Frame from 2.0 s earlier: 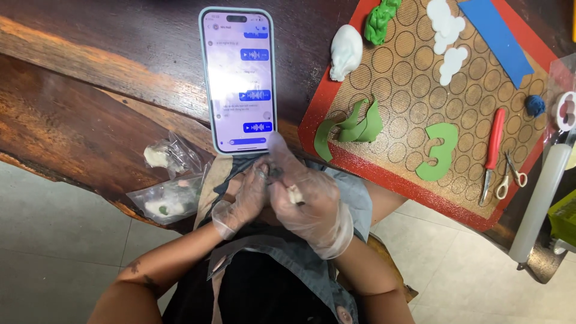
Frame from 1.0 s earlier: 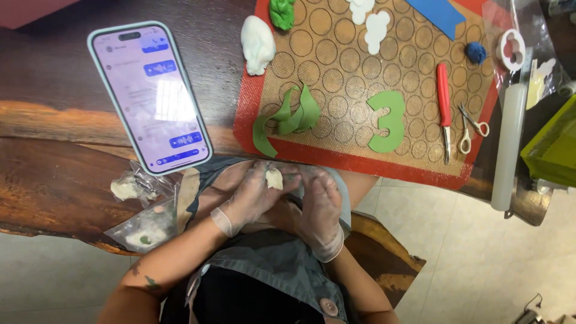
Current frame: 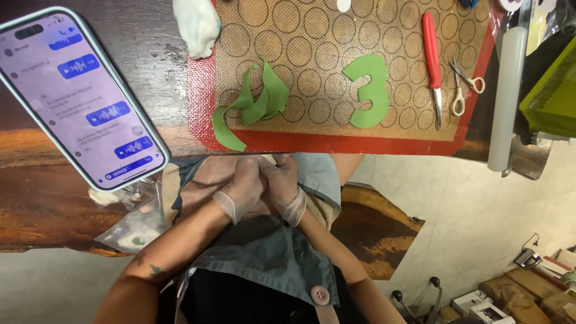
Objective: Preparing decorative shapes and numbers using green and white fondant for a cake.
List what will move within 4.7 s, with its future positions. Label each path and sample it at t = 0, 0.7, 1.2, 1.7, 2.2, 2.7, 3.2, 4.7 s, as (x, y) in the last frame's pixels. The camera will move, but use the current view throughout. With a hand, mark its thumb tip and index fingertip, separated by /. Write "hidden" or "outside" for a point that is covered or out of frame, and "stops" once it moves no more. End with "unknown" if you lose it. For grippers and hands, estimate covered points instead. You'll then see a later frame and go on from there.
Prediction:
small cream-white fondant lump: (269, 160) (263, 155) (261, 155) (259, 152) (258, 149) (267, 155) (268, 154) hidden
left hand: (269, 138)/(271, 149) (261, 131)/(267, 137) (260, 132)/(269, 135) (249, 135)/(260, 135) (251, 135)/(264, 132) (267, 133)/(280, 137) (266, 132)/(281, 135) (240, 144)/(244, 145)
right hand: (254, 156)/(270, 163) (258, 160)/(271, 164) (255, 154)/(266, 159) (258, 162)/(268, 146) (254, 154)/(261, 147) (399, 119)/(388, 84) (384, 74)/(380, 32) (192, 182)/(186, 166)

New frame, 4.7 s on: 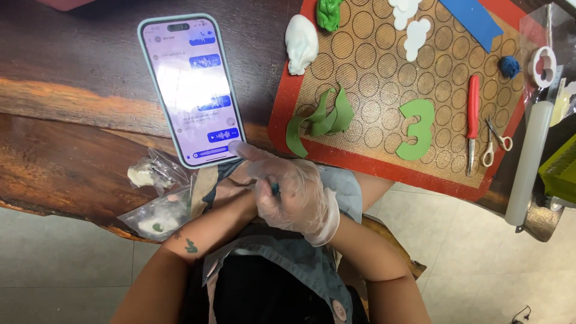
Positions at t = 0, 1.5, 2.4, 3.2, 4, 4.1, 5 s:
small cream-white fondant lump: hidden hidden (306, 177) (358, 189) (365, 115) (365, 116) (370, 118)
green fondant number 3: (419, 130) (419, 130) (419, 130) (419, 130) (413, 130) (414, 129) (452, 161)
left hand: (266, 158)/(269, 160) (270, 165)/(278, 162) (311, 166)/(325, 176) (361, 207)/(399, 170) (356, 121)/(379, 108) (357, 119)/(378, 110) (363, 125)/(386, 112)
right hand: (257, 182)/(253, 168) (270, 144)/(261, 126) (343, 203)/(357, 193) (367, 189)/(351, 169) (401, 106)/(410, 95) (400, 105)/(411, 95) (431, 142)/(432, 137)

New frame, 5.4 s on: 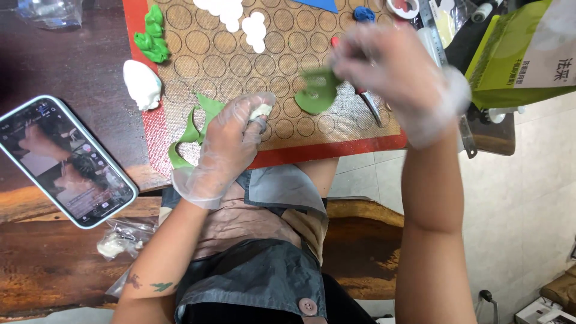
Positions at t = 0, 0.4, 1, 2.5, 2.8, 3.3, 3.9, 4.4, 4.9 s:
small cream-white fondant lump: (261, 112) (259, 111) (262, 111) (272, 145) (273, 142) (282, 128) (272, 128) (277, 128) (281, 130)
green fondant number 3: (318, 90) (308, 66) (315, 72) stops
left hand: (262, 121)/(269, 100) (262, 121)/(268, 98) (263, 121)/(270, 99) (273, 152)/(274, 131) (274, 142)/(274, 135) (266, 131)/(278, 120) (278, 134)/(277, 114) (277, 128)/(279, 117) (283, 151)/(278, 111)
right hand: (342, 71)/(335, 63) (321, 44)/(316, 6) (283, 82)/(293, 22) (272, 152)/(279, 136) (275, 145)/(276, 138) (288, 128)/(291, 116) (277, 146)/(283, 128) (268, 142)/(281, 124) (290, 128)/(288, 109)

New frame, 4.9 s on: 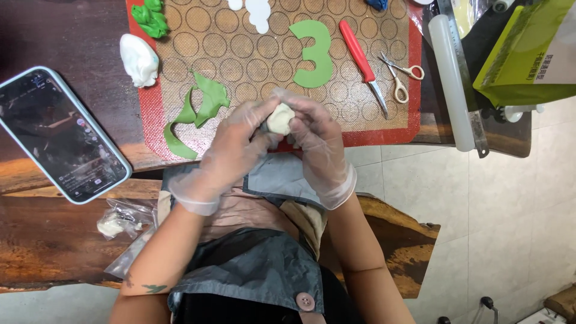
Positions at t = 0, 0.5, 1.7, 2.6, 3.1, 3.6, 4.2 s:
small cream-white fondant lump: (281, 119) (285, 122) (293, 124) (292, 128) (288, 121) (281, 121) (274, 122)
left hand: (282, 141)/(278, 98) (284, 125)/(286, 111) (294, 124)/(293, 98) (292, 143)/(292, 121) (287, 127)/(284, 104) (285, 122)/(287, 115) (272, 130)/(280, 104)
right hand: (289, 116)/(288, 96) (274, 132)/(284, 112) (298, 144)/(311, 120) (295, 117)/(296, 112) (278, 136)/(291, 112) (288, 126)/(290, 121) (294, 128)/(287, 115)

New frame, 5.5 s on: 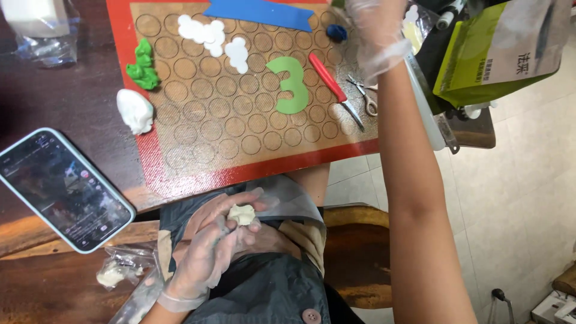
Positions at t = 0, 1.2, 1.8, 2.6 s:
small cream-white fondant lump: (241, 214) (253, 168) (246, 180) (249, 164)
left hand: (228, 223)/(253, 196) (254, 176)/(261, 144) (223, 165)/(252, 159) (202, 148)/(259, 138)
right hand: (347, 1)/outside (259, 174)/(251, 159) (253, 177)/(245, 153) (254, 177)/(248, 141)

